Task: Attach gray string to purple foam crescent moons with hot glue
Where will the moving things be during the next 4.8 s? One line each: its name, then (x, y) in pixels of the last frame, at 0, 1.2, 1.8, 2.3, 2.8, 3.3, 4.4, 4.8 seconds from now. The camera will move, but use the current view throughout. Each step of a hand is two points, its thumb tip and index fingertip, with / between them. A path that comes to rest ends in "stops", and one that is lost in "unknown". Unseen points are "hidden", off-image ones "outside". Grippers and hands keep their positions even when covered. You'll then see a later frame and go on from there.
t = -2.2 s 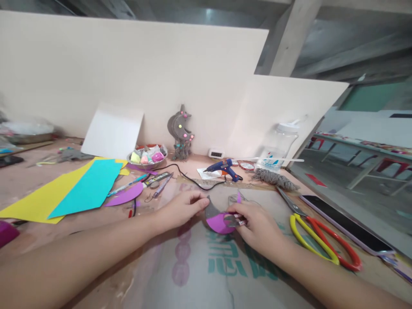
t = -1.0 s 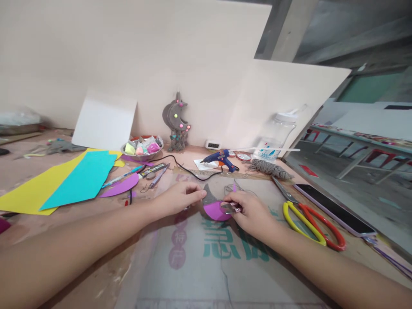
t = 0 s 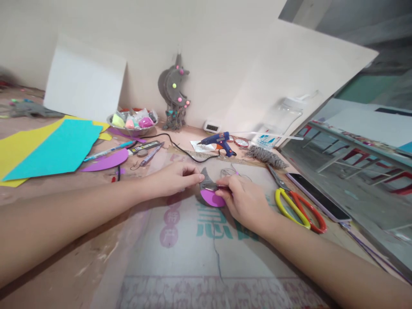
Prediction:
purple foam crescent partly wrapped in gray string: (212, 197) (215, 197) (219, 197) (215, 197) (216, 198) (223, 198) (220, 195) (214, 185)
blue hot glue gun: (219, 139) (219, 139) (219, 139) (219, 139) (219, 139) (219, 139) (246, 147) (264, 153)
small pink thread snips: (213, 188) (222, 183) (250, 161) (261, 170) stops
left hand: (205, 178)/(193, 187) (205, 177)/(193, 186) (205, 178)/(191, 185) (206, 178)/(194, 186) (208, 178)/(196, 184) (205, 173)/(194, 181) (204, 171)/(193, 179) (202, 165)/(189, 175)
right hand: (219, 189)/(218, 186) (223, 186)/(221, 180) (250, 164)/(250, 159) (223, 188)/(223, 195) (223, 189)/(224, 196) (249, 156)/(246, 149) unknown

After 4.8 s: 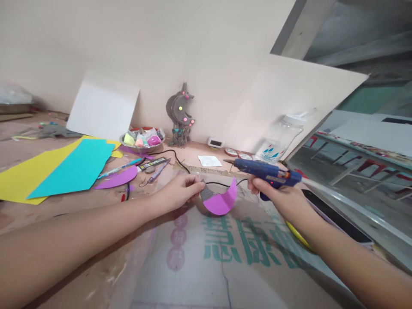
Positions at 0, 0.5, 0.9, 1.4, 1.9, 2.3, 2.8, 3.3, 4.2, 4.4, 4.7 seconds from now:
purple foam crescent partly wrapped in gray string: (220, 203) (224, 204) (228, 199) (233, 199) (223, 205) (216, 207) (201, 213) (200, 214) stops
blue hot glue gun: (267, 172) (271, 181) (268, 161) (252, 159) (256, 188) (245, 197) (242, 199) (238, 204) stops
left hand: (207, 184)/(195, 193) (209, 185)/(199, 193) (208, 191)/(203, 193) (210, 190)/(206, 187) (205, 182)/(197, 188) (204, 186)/(199, 185) (202, 184)/(198, 187) stops
right hand: (252, 178)/(252, 187) (252, 187)/(252, 192) (255, 167)/(253, 174) (240, 163)/(238, 170) (245, 193)/(242, 201) (236, 204)/(238, 209) (232, 207)/(238, 208) (228, 213)/(237, 214) stops

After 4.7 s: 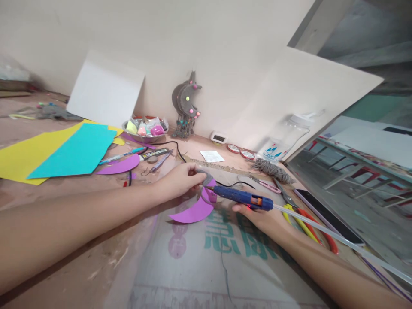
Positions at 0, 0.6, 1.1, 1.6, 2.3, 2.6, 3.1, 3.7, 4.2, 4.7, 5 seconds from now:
blue hot glue gun: (242, 197) (242, 197) (243, 197) (244, 195) (246, 192) (246, 192) (247, 190) (273, 171) (242, 138) (229, 149) (230, 150)
right hand: (231, 204)/(241, 207) (231, 204)/(239, 207) (231, 203)/(239, 206) (232, 201)/(235, 201) (234, 198)/(237, 202) (234, 196)/(236, 197) (234, 194)/(234, 192) (262, 176)/(254, 190) (237, 143)/(238, 146) (228, 154)/(230, 154) (241, 160)/(240, 157)

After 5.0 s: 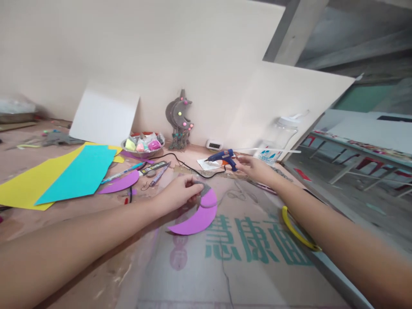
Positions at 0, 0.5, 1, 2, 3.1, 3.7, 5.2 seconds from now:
purple foam crescent partly wrapped in gray string: (203, 215) (203, 214) (202, 218) (202, 223) (203, 225) (209, 222) (207, 229)
left hand: (203, 188)/(199, 191) (206, 184)/(199, 190) (204, 192)/(198, 196) (205, 196)/(199, 200) (207, 198)/(201, 201) (210, 193)/(203, 198) (212, 200)/(207, 205)
right hand: (236, 165)/(235, 162) (214, 206)/(221, 202) (219, 196)/(216, 198) (219, 196)/(219, 198) (222, 192)/(218, 190) (223, 196)/(213, 187) (219, 199)/(220, 201)

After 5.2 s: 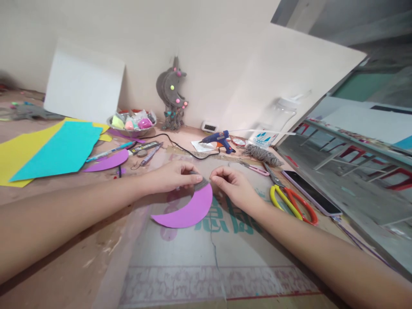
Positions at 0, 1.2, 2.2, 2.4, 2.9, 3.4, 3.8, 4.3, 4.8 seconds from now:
purple foam crescent partly wrapped in gray string: (198, 205) (203, 197) (205, 194) (208, 189) (211, 175) (217, 163) (221, 159) (217, 163) (212, 171)
left hand: (204, 178)/(199, 184) (205, 172)/(195, 180) (206, 175)/(195, 184) (204, 174)/(198, 181) (204, 168)/(197, 183) (202, 166)/(192, 178) (200, 165)/(191, 175) (198, 161)/(191, 173) (199, 162)/(188, 173)
right hand: (211, 177)/(213, 179) (212, 176)/(214, 187) (213, 175)/(215, 185) (214, 173)/(218, 184) (225, 169)/(226, 171) (217, 186)/(217, 183) (220, 167)/(223, 173) (232, 155)/(232, 150) (218, 147)/(221, 146)

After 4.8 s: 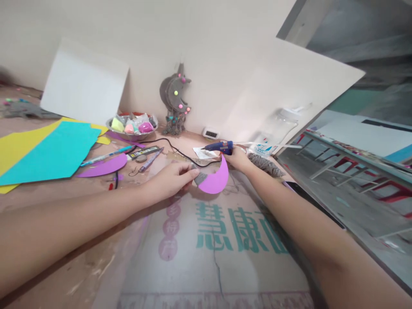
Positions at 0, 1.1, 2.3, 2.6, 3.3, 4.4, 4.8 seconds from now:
blue hot glue gun: (220, 147) (230, 208) (228, 212) (234, 204) (245, 201) (245, 200) (248, 201)
right hand: (220, 155)/(222, 153) (230, 201)/(231, 208) (222, 206)/(228, 204) (223, 204)/(226, 203) (223, 204)/(225, 203) (226, 201)/(227, 203) (226, 199)/(230, 203)

